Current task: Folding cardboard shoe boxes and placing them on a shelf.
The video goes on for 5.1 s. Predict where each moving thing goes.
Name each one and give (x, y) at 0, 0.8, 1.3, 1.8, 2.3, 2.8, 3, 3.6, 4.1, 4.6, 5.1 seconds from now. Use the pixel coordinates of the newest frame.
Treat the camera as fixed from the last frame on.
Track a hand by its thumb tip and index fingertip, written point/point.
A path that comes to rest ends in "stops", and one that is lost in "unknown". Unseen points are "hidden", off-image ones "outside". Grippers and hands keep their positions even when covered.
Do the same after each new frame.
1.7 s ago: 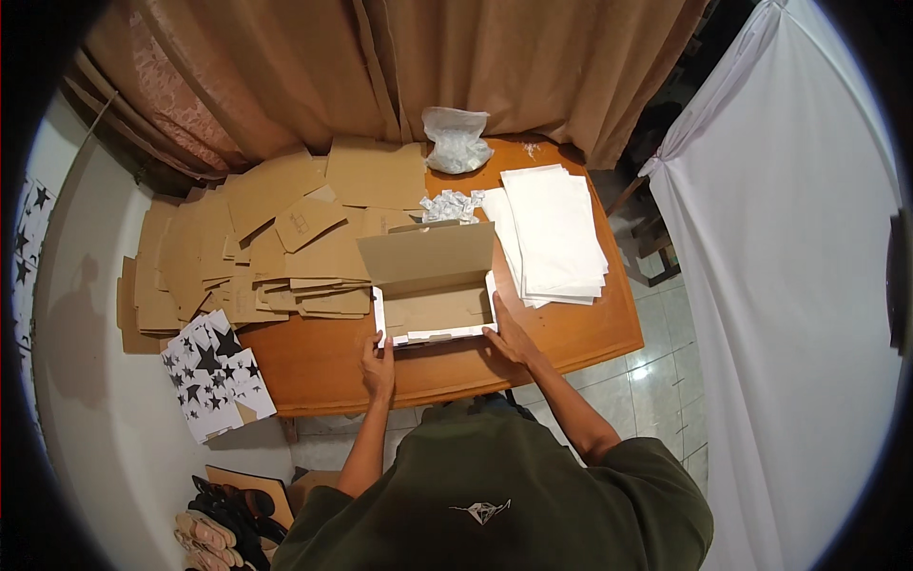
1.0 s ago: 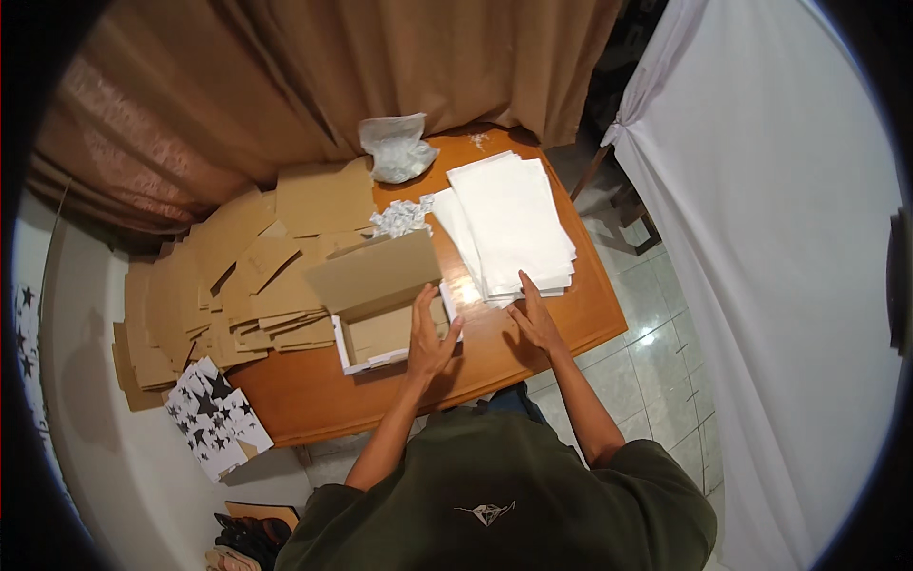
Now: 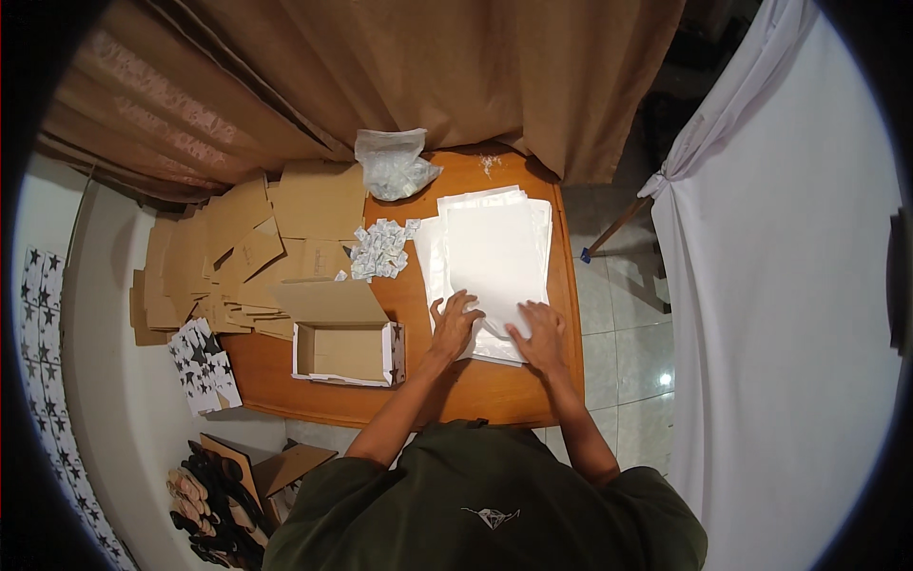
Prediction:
white tissue paper sheet: (495, 276) (412, 340) (351, 330) (357, 343) (335, 345) (366, 342) (371, 345) (375, 355) (344, 360) stops
left hand: (472, 321)/(480, 317) (328, 367)/(333, 365) (259, 340)/(292, 331) (306, 344)/(301, 329) (311, 353)/(305, 334) (353, 362)/(351, 327) (359, 363)/(358, 327) (350, 365)/(365, 332) (338, 360)/(345, 335) (352, 324)/(352, 293) (351, 335)/(360, 315)
right hand: (513, 325)/(524, 307) (499, 318)/(498, 303) (414, 374)/(429, 351) (408, 374)/(423, 364) (374, 366)/(376, 340) (379, 359)/(373, 326) (383, 357)/(379, 324) (392, 354)/(375, 331) (364, 355)/(364, 332) (384, 325)/(379, 299) (391, 333)/(386, 314)

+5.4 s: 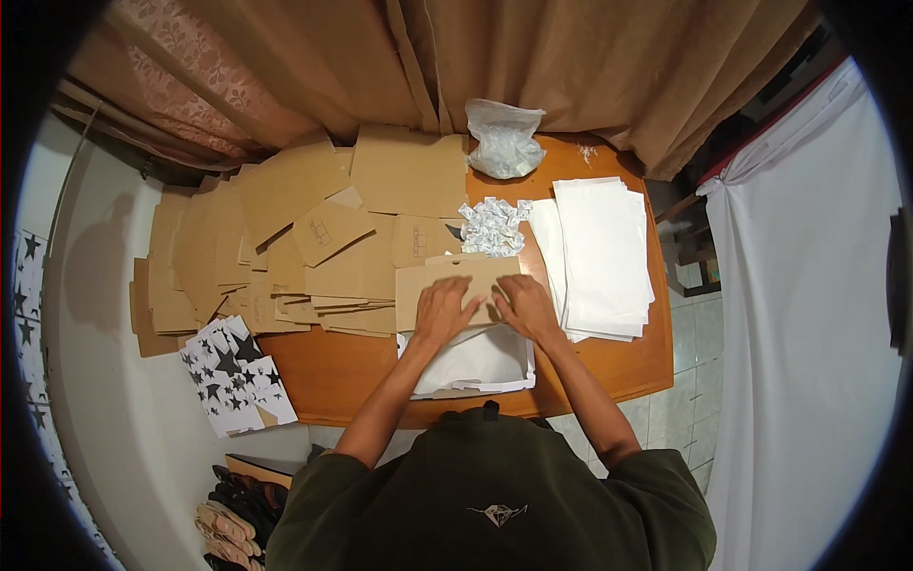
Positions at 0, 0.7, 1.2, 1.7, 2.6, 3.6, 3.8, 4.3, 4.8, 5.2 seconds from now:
star-patterned shoe box: (465, 343) (465, 345) (465, 345) (465, 345) (467, 330) (463, 329) (467, 329) (468, 320) stops
small silica gel packet: hidden hidden (494, 247) (490, 284) (484, 357) hidden hidden hidden hidden hidden
left hand: (479, 300)/(467, 280) (481, 243)/(484, 231) (487, 241)/(487, 232) (476, 280)/(478, 275) (404, 297)/(381, 277) (422, 368)/(417, 356) (436, 367)/(434, 354) (442, 358)/(449, 349) (448, 365)/(451, 355) (462, 361)/(460, 349)
right hand: (498, 298)/(498, 282) (491, 243)/(495, 237) (496, 247)/(501, 243) (498, 287)/(498, 282) (513, 280)/(535, 252) (505, 359)/(502, 344) (488, 363)/(492, 345) (493, 356)/(489, 340) (482, 367)/(482, 348) (480, 369)/(471, 358)

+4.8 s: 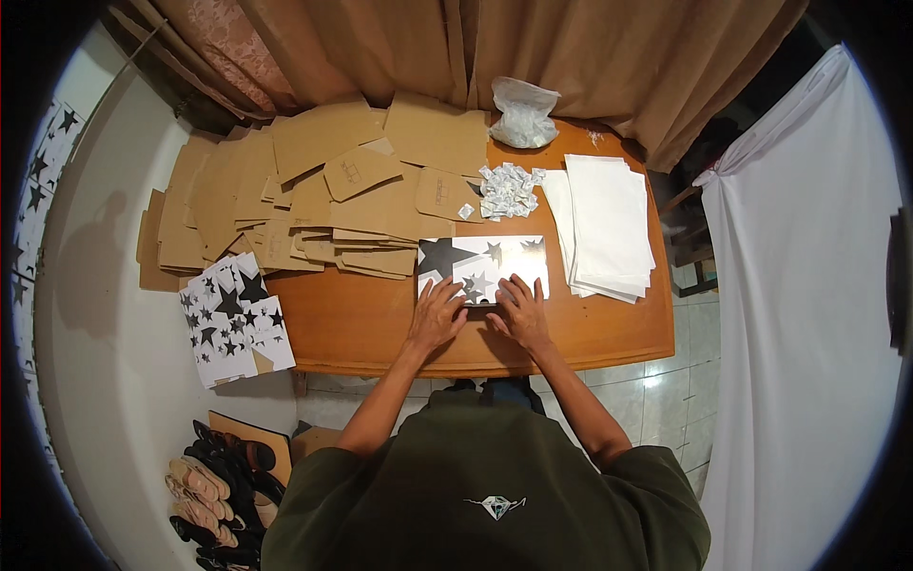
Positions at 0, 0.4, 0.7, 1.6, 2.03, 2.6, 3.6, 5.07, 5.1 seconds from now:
star-patterned shoe box: (482, 271) (481, 269) (482, 269) (484, 267) (471, 273) (484, 295) outside hidden hidden
left hand: (460, 309)/(464, 298) (474, 305)/(474, 293) (474, 308)/(474, 295) (483, 307)/(477, 292) (532, 327)/(506, 311) (536, 337)/(468, 354) outside unknown
right hand: (493, 315)/(495, 294) (491, 316)/(483, 302) (492, 314)/(485, 302) (497, 300)/(497, 279) (528, 238)/(537, 214) (529, 308)/(514, 253) outside unknown

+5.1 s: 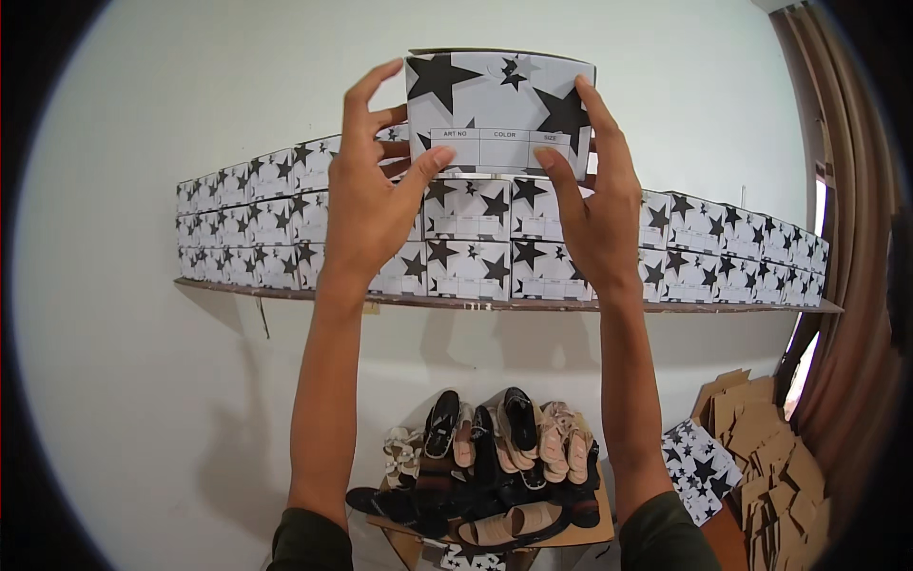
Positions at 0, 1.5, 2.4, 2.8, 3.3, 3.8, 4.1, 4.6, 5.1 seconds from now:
star-patterned shoe box: (499, 114) (478, 143) (478, 147) (478, 147) (478, 147) hidden hidden hidden hidden
left hand: (457, 154)/(402, 70) (443, 175)/(433, 151) (471, 213)/(458, 175) (416, 301)/(396, 262) (440, 440)/(437, 410) outside outside (643, 570)/(643, 554) (660, 538)/(657, 527)
right hand: (547, 152)/(585, 87) (505, 172)/(522, 146) (500, 212)/(514, 173) (479, 300)/(504, 255) (526, 443)/(561, 405) outside outside outside (692, 557)/(705, 550)

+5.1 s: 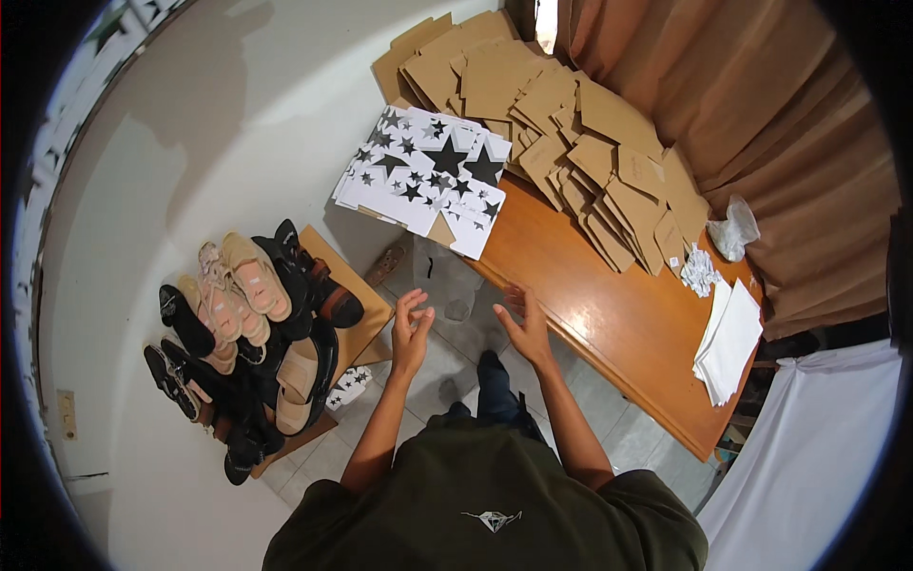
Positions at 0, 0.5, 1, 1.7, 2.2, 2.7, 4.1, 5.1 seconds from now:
star-patterned shoe box: (424, 178) (428, 175) (427, 175) (423, 145) (472, 145) (611, 194) (713, 327) (702, 315)
left hand: (431, 309)/(419, 290) (458, 253)/(443, 245) (461, 253)/(447, 241) (464, 192)/(456, 178) (453, 199)/(472, 168) (597, 219)/(583, 225) (675, 285)/(675, 279) (681, 314)/(681, 269)
right hand: (497, 306)/(512, 281) (485, 253)/(492, 238) (483, 243)/(497, 229) (500, 183)/(499, 192) (571, 171)/(568, 179) (577, 297)/(638, 245) (717, 374)/(730, 360) (693, 352)/(694, 345)

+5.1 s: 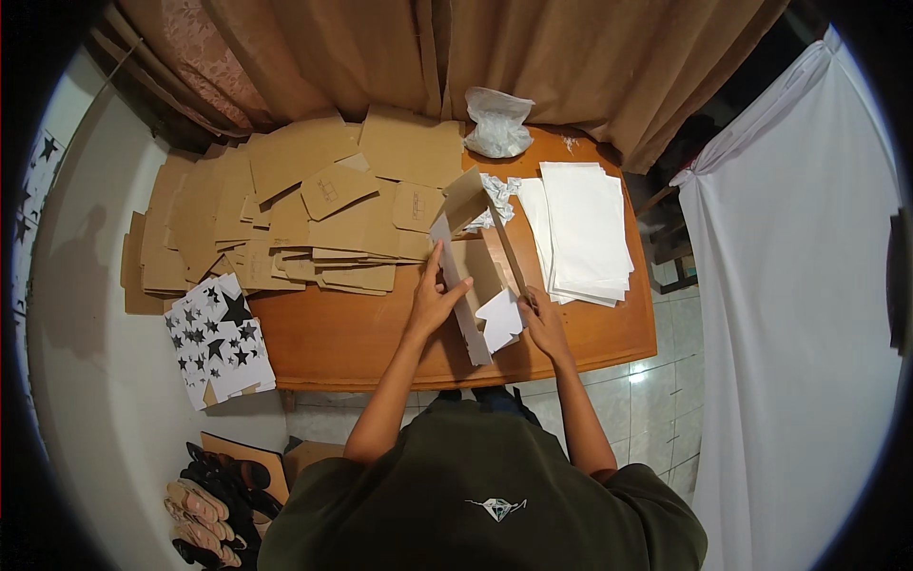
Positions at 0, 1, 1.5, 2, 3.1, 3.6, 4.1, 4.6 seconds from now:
star-patterned shoe box: (479, 278) (479, 273) (478, 278) (501, 275) (503, 265) (507, 269) (477, 266) (474, 269)
left hand: (468, 284)/(436, 239) (472, 275)/(446, 248) (477, 303)/(439, 261) (501, 331)/(452, 237) (501, 336)/(474, 258) (495, 296)/(464, 261) (470, 278)/(447, 246) (472, 280)/(448, 250)
right hand: (521, 302)/(526, 287) (504, 304)/(518, 269) (513, 298)/(518, 275) (535, 269)/(533, 259) (541, 264)/(541, 251) (543, 281)/(548, 261) (516, 293)/(522, 252) (489, 314)/(495, 272)

